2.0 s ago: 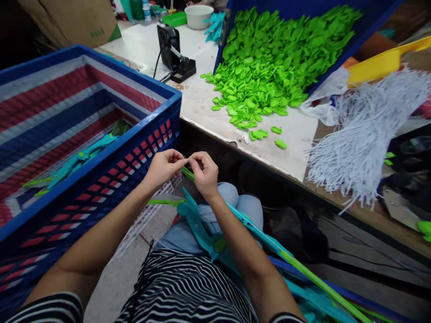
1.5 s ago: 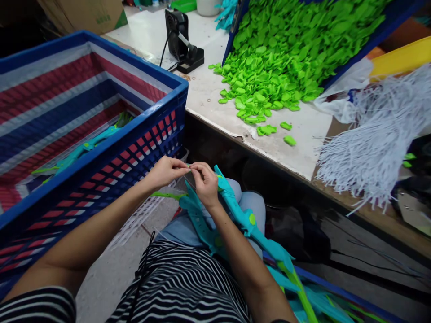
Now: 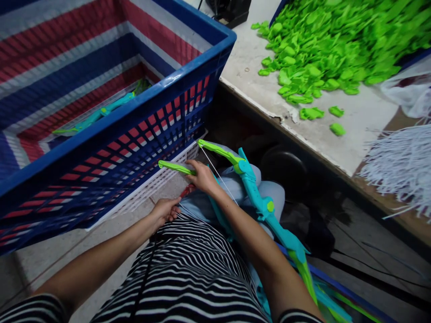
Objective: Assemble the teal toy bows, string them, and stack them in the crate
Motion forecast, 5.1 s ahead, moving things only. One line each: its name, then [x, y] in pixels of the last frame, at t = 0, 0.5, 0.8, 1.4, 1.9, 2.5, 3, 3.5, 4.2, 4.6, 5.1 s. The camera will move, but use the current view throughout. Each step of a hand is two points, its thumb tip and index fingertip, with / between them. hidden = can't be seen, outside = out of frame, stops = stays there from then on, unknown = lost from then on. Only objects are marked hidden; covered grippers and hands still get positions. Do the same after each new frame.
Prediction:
teal and green toy bow: [231, 237] [232, 235] [241, 240] [242, 242] [242, 242] [243, 244] [240, 243] [241, 239] [247, 237] [245, 238] [244, 244]
white bowstring: [192, 231] [193, 230] [190, 221] [195, 224] [195, 223] [196, 224] [195, 217] [199, 212] [212, 227] [210, 227] [206, 231]
left hand: [181, 200]/[179, 204] [186, 198]/[185, 201] [165, 166]/[165, 164] [178, 166]/[176, 168] [178, 166]/[177, 168] [180, 167]/[178, 169] [181, 164]/[179, 160] [181, 167]/[183, 168] [181, 152]/[177, 154] [181, 152]/[175, 156] [183, 165]/[176, 166]
right hand: [186, 176]/[183, 163] [187, 176]/[185, 163] [191, 186]/[189, 172] [193, 187]/[192, 173] [193, 187]/[192, 173] [193, 188]/[191, 173] [190, 171]/[188, 158] [209, 140]/[207, 145] [184, 150]/[178, 153] [180, 155]/[169, 147] [182, 158]/[180, 164]

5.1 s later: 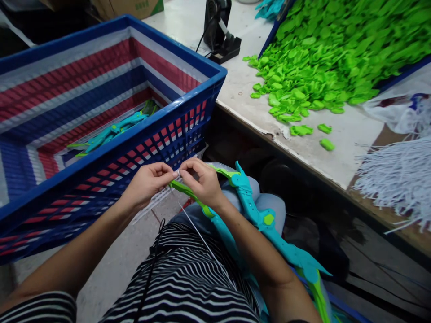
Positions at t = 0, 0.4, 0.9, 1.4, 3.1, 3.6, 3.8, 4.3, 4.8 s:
teal and green toy bow: [267, 222] [267, 222] [267, 222] [267, 222] [267, 222] [267, 223] [262, 220] [256, 213] [240, 220]
teal and green toy bow: [236, 251] [233, 252] [241, 255] [278, 284] [227, 253] [227, 238] [228, 250] [252, 257] [261, 223]
white bowstring: [211, 177] [211, 177] [211, 177] [211, 177] [211, 177] [241, 237] [232, 232] [226, 223] [268, 212]
white bowstring: [202, 239] [193, 239] [195, 246] [228, 302] [250, 284] [249, 251] [256, 257] [282, 267] [313, 221]
left hand: [182, 176]/[176, 177] [178, 186]/[178, 188] [177, 183]/[177, 185] [276, 282]/[277, 269] unknown
right hand: [181, 170]/[179, 176] [179, 181]/[177, 185] [194, 182]/[191, 182] outside outside [319, 290]/[298, 284] [274, 250]/[280, 235] [259, 227]/[264, 206] [296, 214]/[295, 215]

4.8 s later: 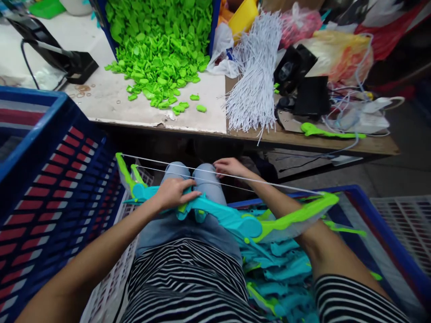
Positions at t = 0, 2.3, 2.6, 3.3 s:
teal and green toy bow: [183, 206] [5, 228] [26, 220] [23, 216]
teal and green toy bow: [189, 200] outside outside outside
left hand: [199, 194]/[195, 186] outside [1, 232]/outside outside
right hand: [214, 170]/[216, 171] outside/[5, 164] outside [10, 160]/outside

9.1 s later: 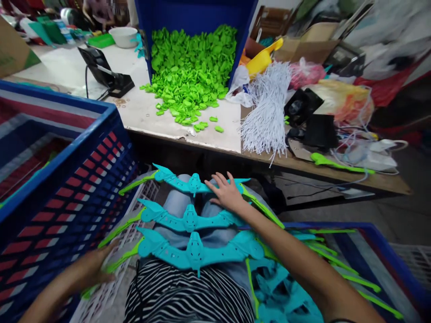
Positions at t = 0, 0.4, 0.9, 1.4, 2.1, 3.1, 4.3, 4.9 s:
teal and green toy bow: [195, 186] [195, 183] [206, 197] [207, 195] [204, 198] [208, 188] [211, 193] [212, 193]
teal and green toy bow: [191, 220] [196, 228] [197, 223] stops
small green plastic cap: [219, 129] [219, 129] [219, 128] [214, 158] [206, 195] hidden hidden hidden
small green plastic cap: [198, 128] [198, 128] [198, 128] [198, 128] [198, 128] [198, 126] [213, 190] [213, 194]
right hand: [209, 197]/[204, 183] [210, 233]/[215, 232] [215, 127]/[220, 126] [213, 159]/[212, 154] [205, 196]/[207, 187] [202, 125]/[200, 126] [212, 194]/[210, 191] [211, 195]/[215, 181]

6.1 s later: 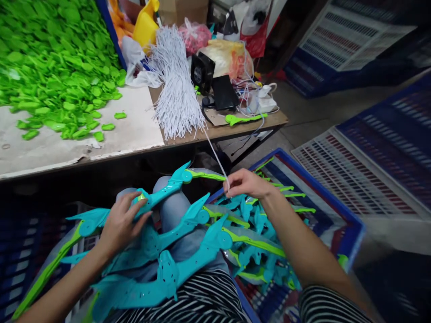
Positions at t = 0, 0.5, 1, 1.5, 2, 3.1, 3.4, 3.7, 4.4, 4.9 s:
teal and green toy bow: [141, 203] [141, 201] [141, 201] [141, 201] [141, 200] [159, 191] [156, 191] [156, 192] [158, 194] [161, 196]
white bowstring: [215, 154] [225, 144] [221, 148] [224, 146] [220, 150] [126, 229] [119, 230] [111, 221] [110, 221] [97, 234]
small green plastic cap: [141, 197] [141, 198] [141, 198] [141, 198] [141, 198] [152, 190] hidden hidden hidden hidden
left hand: [151, 209]/[153, 199] [212, 190]/[212, 191] [229, 190]/[231, 191] [229, 188]/[231, 190] [231, 190]/[230, 192] [71, 238]/[82, 236] [1, 254]/[11, 255] outside/[8, 231] outside outside/[1, 236]
right hand: [220, 186]/[219, 183] [232, 182]/[232, 183] [233, 184]/[232, 185] [233, 183]/[232, 184] [230, 186]/[230, 186] [127, 215]/[112, 206] [126, 203]/[121, 199] [126, 204]/[121, 198] [128, 204]/[123, 199] outside

